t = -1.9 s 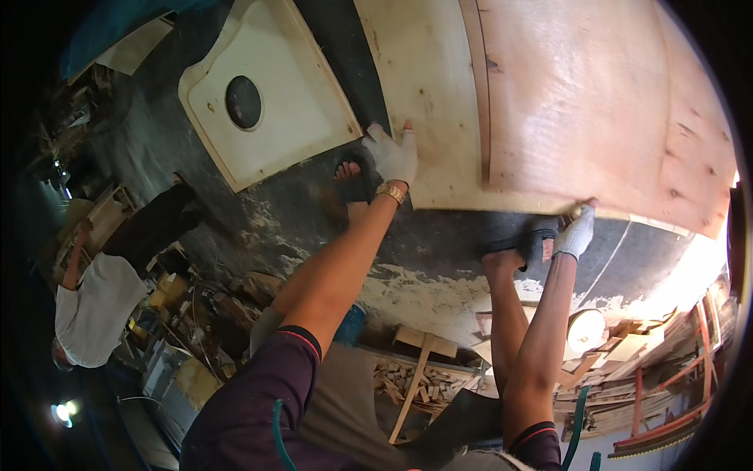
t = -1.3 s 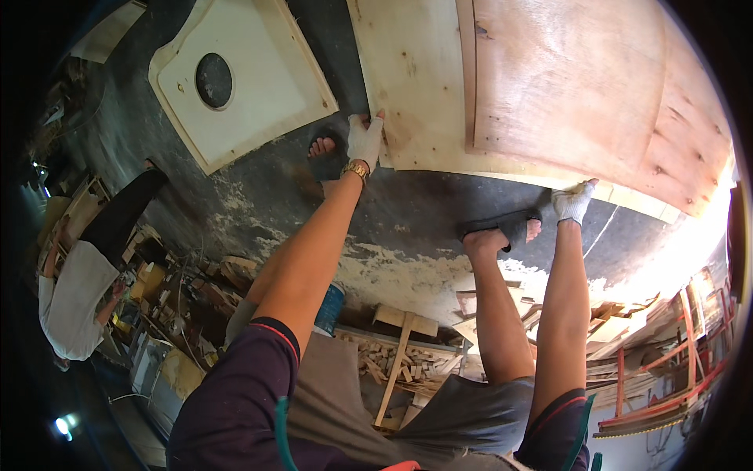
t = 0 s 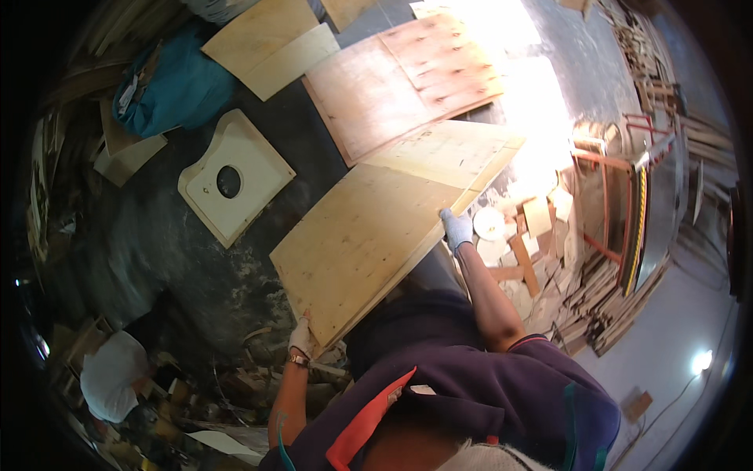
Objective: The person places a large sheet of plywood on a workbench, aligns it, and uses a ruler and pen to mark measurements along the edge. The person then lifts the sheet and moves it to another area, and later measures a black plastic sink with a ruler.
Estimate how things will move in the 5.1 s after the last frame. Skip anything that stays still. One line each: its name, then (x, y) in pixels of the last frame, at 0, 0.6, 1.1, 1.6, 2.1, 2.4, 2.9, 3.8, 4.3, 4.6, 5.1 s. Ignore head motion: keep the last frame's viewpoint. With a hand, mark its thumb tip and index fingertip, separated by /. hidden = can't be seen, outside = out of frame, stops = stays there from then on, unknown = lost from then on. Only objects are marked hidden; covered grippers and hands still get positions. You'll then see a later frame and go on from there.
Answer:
stack of pale plywood sheets: (382, 224) (355, 273) (391, 281) (420, 253) (413, 263) (376, 327) (266, 433) outside outside outside outside
left hand: (303, 310)/(313, 308) (300, 301)/(309, 297) (334, 288)/(335, 280) (503, 242)/(462, 226) (493, 234)/(475, 245) (426, 266)/(421, 285) (269, 341)/(283, 344) outside outside outside outside
right hand: (443, 212)/(443, 219) (425, 166)/(420, 170) (453, 160)/(446, 163) (488, 138)/(478, 141) (492, 131)/(481, 139) (470, 121)/(461, 133) (347, 150)/(345, 157) (150, 343)/(159, 332) (200, 469)/(200, 468) outside outside

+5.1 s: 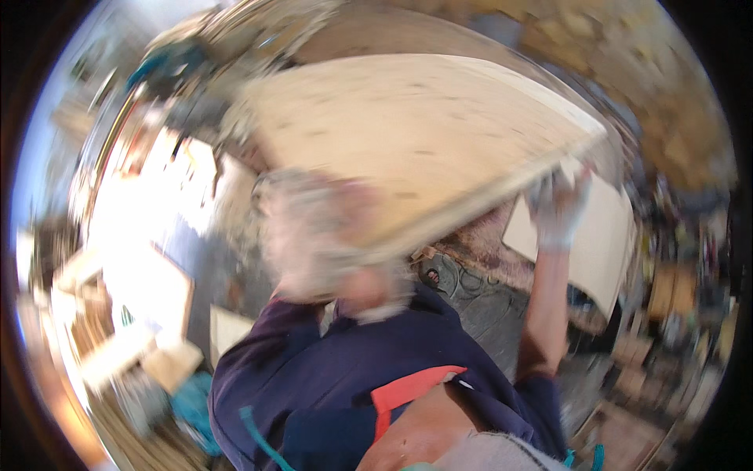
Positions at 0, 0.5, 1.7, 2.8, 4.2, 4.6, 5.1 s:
stack of pale plywood sheets: (412, 141) (478, 129) (423, 120) (416, 107) stops
yellow-green pneumatic nail gun: (292, 143) (292, 143) (240, 242) (335, 258) (287, 299) (277, 286) (275, 232)
thin air hose with metal coupler: hidden (333, 179) (291, 279) hidden (365, 209) (342, 165) (342, 163)
left hand: (391, 267)/(354, 227) (402, 182)/(395, 182) (255, 252)/(245, 253) (318, 258)/(320, 267) (294, 313)/(301, 288) (292, 287)/(294, 295) (293, 225)/(292, 231)
right hand: (588, 168)/(548, 151) (563, 193)/(541, 187) (429, 188)/(418, 194) (363, 299)/(362, 290) (359, 205)/(363, 207) (333, 159)/(342, 159) (338, 154)/(348, 153)

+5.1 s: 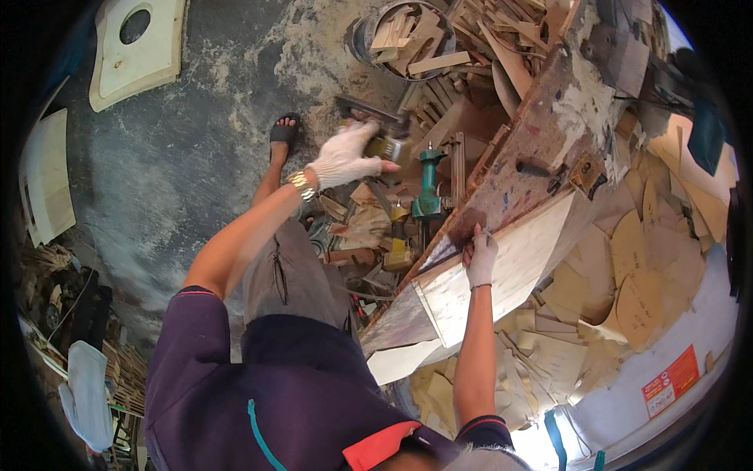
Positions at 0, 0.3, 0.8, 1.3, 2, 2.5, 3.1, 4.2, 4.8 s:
stack of pale plywood sheets: (508, 265) (508, 265) (508, 265) (508, 265) (508, 265) (508, 265) (508, 265) (487, 296) (489, 310)
yellow-green pneumatic nail gun: (381, 135) (447, 142) (476, 142) hidden hidden hidden hidden hidden hidden
thin air hose with metal coupler: (469, 250) (470, 254) (468, 253) (484, 234) (399, 340) (412, 354) stops
left hand: (394, 173)/(373, 131) (454, 173)/(442, 135) (472, 169)/(479, 137) (414, 228)/(402, 217) (398, 259)/(401, 242) (386, 294)/(389, 282) (416, 225)/(411, 219) (418, 225)/(407, 214) (425, 226)/(409, 215)
right hand: (478, 224)/(476, 240) (479, 227)/(478, 245) (476, 227)/(471, 243) (464, 212)/(458, 229) (388, 316)/(389, 312) (380, 320)/(389, 319) (388, 319)/(391, 327) (433, 310)/(429, 305) (436, 316)/(433, 311)

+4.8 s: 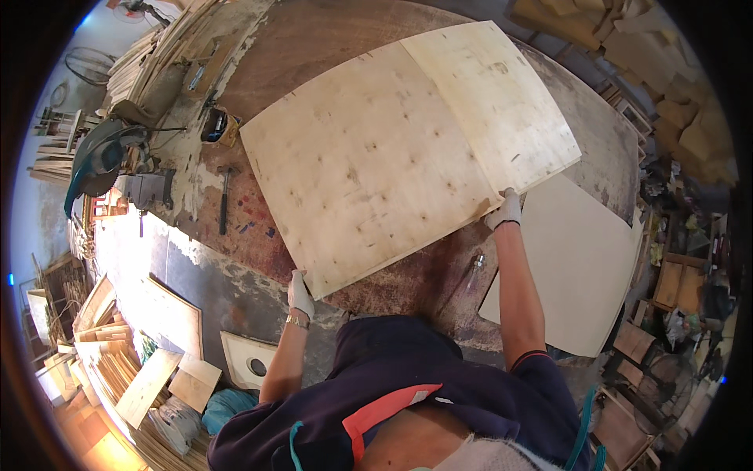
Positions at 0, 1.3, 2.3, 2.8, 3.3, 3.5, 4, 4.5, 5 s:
stack of pale plywood sheets: (400, 159) (331, 228) (215, 230) stops
large cream paper template sheet: (571, 265) (571, 265) (566, 271) (604, 270) (586, 244) (534, 230) (563, 115) hidden (317, 162)
left hand: (297, 266)/(307, 267) (293, 355)/(306, 354) (477, 280)/(465, 261) (594, 259)/(592, 258) (652, 210)/(650, 201) (514, 151)/(535, 114) (207, 131)/(238, 135) (93, 365)/(85, 331) (271, 332)/(268, 325)
right hand: (504, 186)/(500, 187) (424, 200)/(420, 200) (545, 324)/(541, 319) (589, 345)/(582, 328) (602, 366)/(603, 344) (610, 348)/(608, 334) (721, 202)/(720, 189) unknown

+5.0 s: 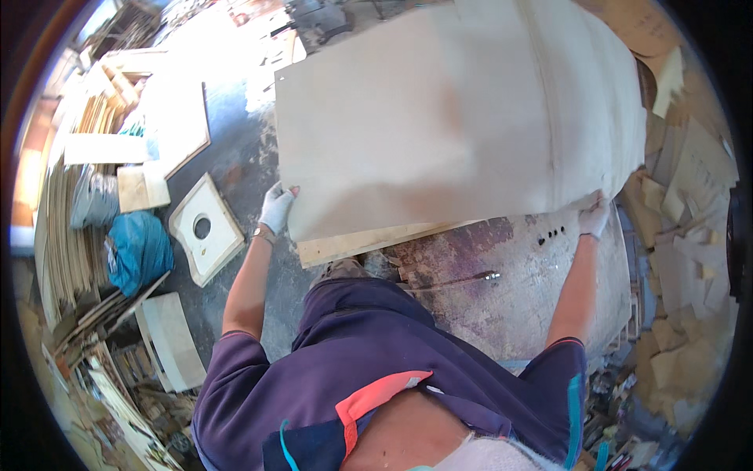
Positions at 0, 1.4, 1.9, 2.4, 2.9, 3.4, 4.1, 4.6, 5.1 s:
large cream paper template sheet: (459, 124) (394, 152) (384, 140) (378, 142) (352, 152) (383, 156) (384, 135) (389, 137) (390, 132)
left hand: (293, 189)/(295, 183) (298, 116)/(298, 120) (288, 123)/(286, 126) (286, 132)/(287, 136) (275, 131)/(290, 118) (279, 113)/(290, 107) (276, 132)/(288, 124) (275, 134)/(289, 126) (289, 122)/(300, 113)
right hand: (593, 191)/(591, 186) (376, 256)/(379, 260) (378, 258)/(375, 260) (375, 273)/(373, 277) (365, 254)/(370, 263) (358, 244)/(359, 251) (363, 264)/(363, 266) (368, 269)/(365, 271) (365, 266)/(359, 271)

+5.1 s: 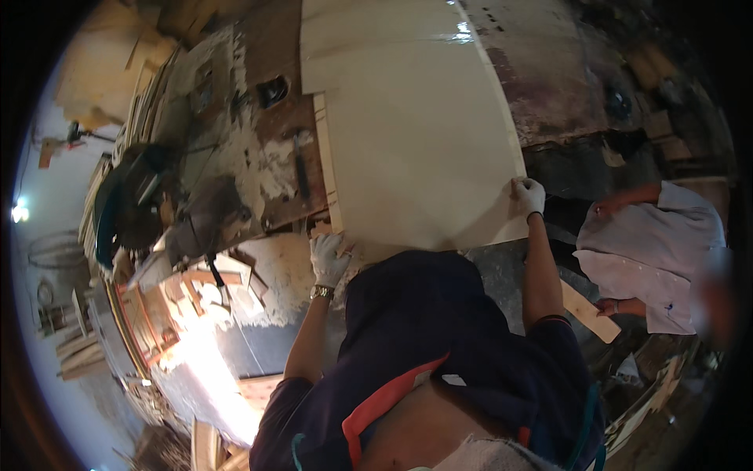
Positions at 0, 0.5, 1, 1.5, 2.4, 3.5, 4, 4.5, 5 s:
large cream paper template sheet: (406, 124) (409, 101) (409, 103) (417, 109) (414, 103) (416, 89) (420, 84) (424, 84) (427, 82)
left hand: (350, 248)/(341, 234) (317, 118)/(300, 119) (302, 97)/(300, 99) (311, 92)/(307, 91) (324, 86)/(320, 89) (338, 89)/(328, 88) stops
right hand: (516, 181)/(518, 189) (517, 186)/(522, 196) (520, 195)/(523, 205) (525, 193)/(524, 199) (535, 183)/(541, 194) (479, 16)/(482, 18) (484, 8)/(487, 13) stops

